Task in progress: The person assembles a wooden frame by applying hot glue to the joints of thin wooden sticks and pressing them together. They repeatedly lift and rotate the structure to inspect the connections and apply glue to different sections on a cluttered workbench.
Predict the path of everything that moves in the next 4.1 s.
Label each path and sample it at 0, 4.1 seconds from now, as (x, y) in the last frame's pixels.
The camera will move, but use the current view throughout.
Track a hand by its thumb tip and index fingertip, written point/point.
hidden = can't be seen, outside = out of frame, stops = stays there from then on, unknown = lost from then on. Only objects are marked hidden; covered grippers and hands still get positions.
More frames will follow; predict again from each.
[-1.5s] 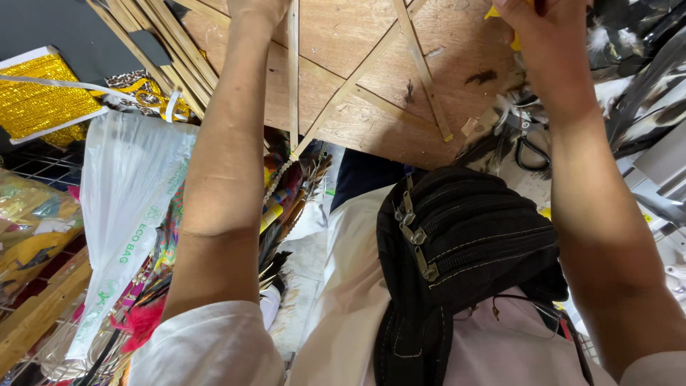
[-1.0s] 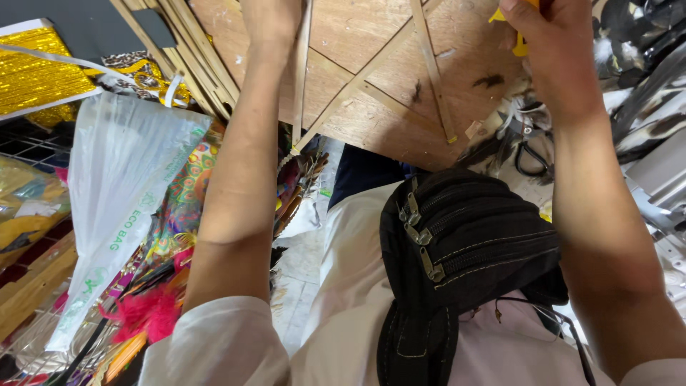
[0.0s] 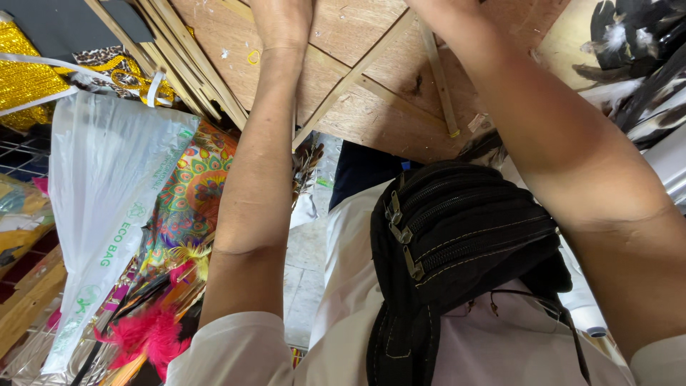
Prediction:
wooden stick star frame: (364, 51) (383, 33)
left hand: (284, 18)/(274, 32) (352, 9)/outside
right hand: outside/(500, 19) outside

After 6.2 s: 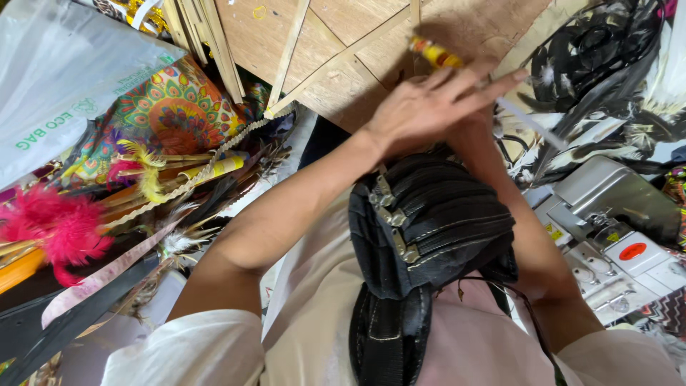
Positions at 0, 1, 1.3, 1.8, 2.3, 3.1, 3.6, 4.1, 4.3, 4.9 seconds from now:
wooden stick star frame: (352, 38) (351, 42) (349, 42) (349, 45) (349, 46) (348, 46) (352, 42) (361, 46) (364, 45) (355, 47)
yellow hot glue gun: (439, 56) (403, 68) (396, 69) (389, 69) (389, 73) (389, 74) (402, 78) (476, 55) (511, 51) (456, 72)
left hand: (468, 80)/(491, 69) (334, 71)/(335, 37) (333, 72)/(336, 37) (328, 74)/(335, 39) (328, 73)/(335, 39) (329, 72)/(335, 38) (333, 66)/(336, 37) (331, 66)/(337, 39) (334, 63)/(333, 30) (457, 83)/(481, 70)
right hand: (486, 133)/(509, 76) (402, 79)/(405, 80) (392, 79)/(400, 85) (383, 80)/(388, 84) (382, 83)/(389, 92) (383, 86)/(388, 97) (398, 86)/(399, 91) (468, 64)/(463, 60) (499, 52)/(499, 45) (456, 98)/(458, 81)

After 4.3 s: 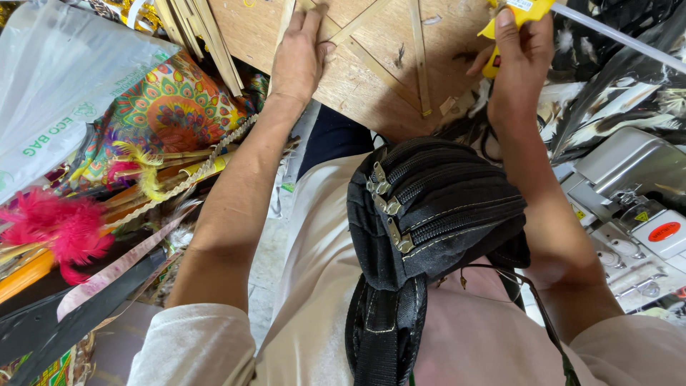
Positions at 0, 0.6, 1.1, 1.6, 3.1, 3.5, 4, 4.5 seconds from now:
wooden stick star frame: (360, 21) (349, 24) (349, 24) (350, 23) (349, 29) (339, 28) (336, 37) (339, 39)
yellow hot glue gun: (517, 13) (457, 43) outside outside outside outside (348, 11) (361, 15)
left hand: (329, 44)/(326, 9) (458, 54)/(483, 38) (436, 22)/(440, 2) outside/(418, 6) (286, 10)/(285, 10) (297, 24)/outside (300, 29)/(292, 35) (298, 29)/(281, 36)
right hand: (502, 16)/(503, 8) (461, 71)/(462, 53) (488, 15)/(488, 12) (479, 7)/(475, 8) (384, 4)/(390, 3) (347, 2)/(357, 9) (336, 3)/(350, 35) (340, 11)/(350, 36)

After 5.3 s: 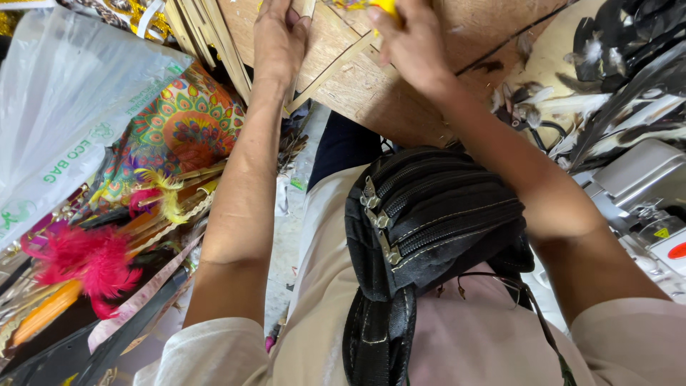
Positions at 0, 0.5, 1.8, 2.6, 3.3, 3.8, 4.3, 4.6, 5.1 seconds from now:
wooden stick star frame: (354, 30) outside outside outside outside outside outside outside outside
yellow hot glue gun: (377, 6) outside hidden outside stops
left hand: (304, 22)/(302, 20) (307, 18)/outside (311, 18)/outside outside outside (303, 31)/outside (344, 284)/(371, 362) (358, 356)/outside outside
right hand: (376, 12)/(378, 23) outside (444, 95)/(456, 95) (446, 91)/(464, 87) (496, 89)/(505, 89) (591, 56)/(605, 49) unknown

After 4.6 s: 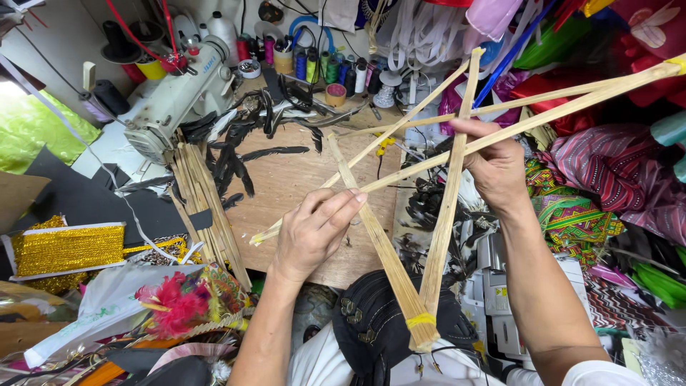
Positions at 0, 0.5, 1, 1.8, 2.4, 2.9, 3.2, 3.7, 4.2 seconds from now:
wooden stick star frame: (416, 155) (407, 173) (409, 164) (417, 175) (382, 148) (424, 180) (374, 136) (359, 62) outside
left hand: (348, 211)/(363, 199) (346, 237)/(364, 221) (332, 230)/(340, 220) (338, 227)/(341, 204) (326, 212)/(309, 194) (353, 221)/(351, 206) (326, 206)/(308, 186) (285, 150)/(257, 119) outside
right hand: (458, 149)/(464, 111) (455, 170)/(463, 157) (487, 160)/(502, 152) (487, 119)/(486, 109) (432, 158)/(431, 140) (440, 150)/(431, 139) (450, 162)/(455, 171) (425, 146)/(431, 130) outside

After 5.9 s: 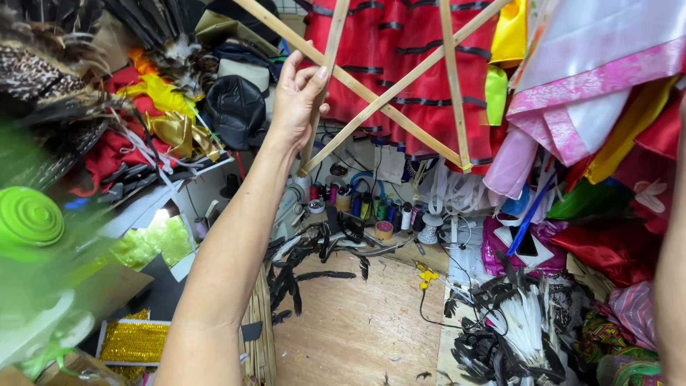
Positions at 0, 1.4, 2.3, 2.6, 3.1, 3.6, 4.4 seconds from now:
wooden stick star frame: (391, 48) (391, 212) (361, 334) (361, 322) (355, 318) stops
thin wooden stick: hidden hidden hidden hidden hidden (265, 334) (322, 319)
left hand: (327, 70)/(309, 48) (335, 231)/(318, 208) (334, 371)/(321, 360) (333, 354)/(325, 349) (327, 340)/(332, 330) (261, 366)/(258, 353) (320, 355)/(309, 344)

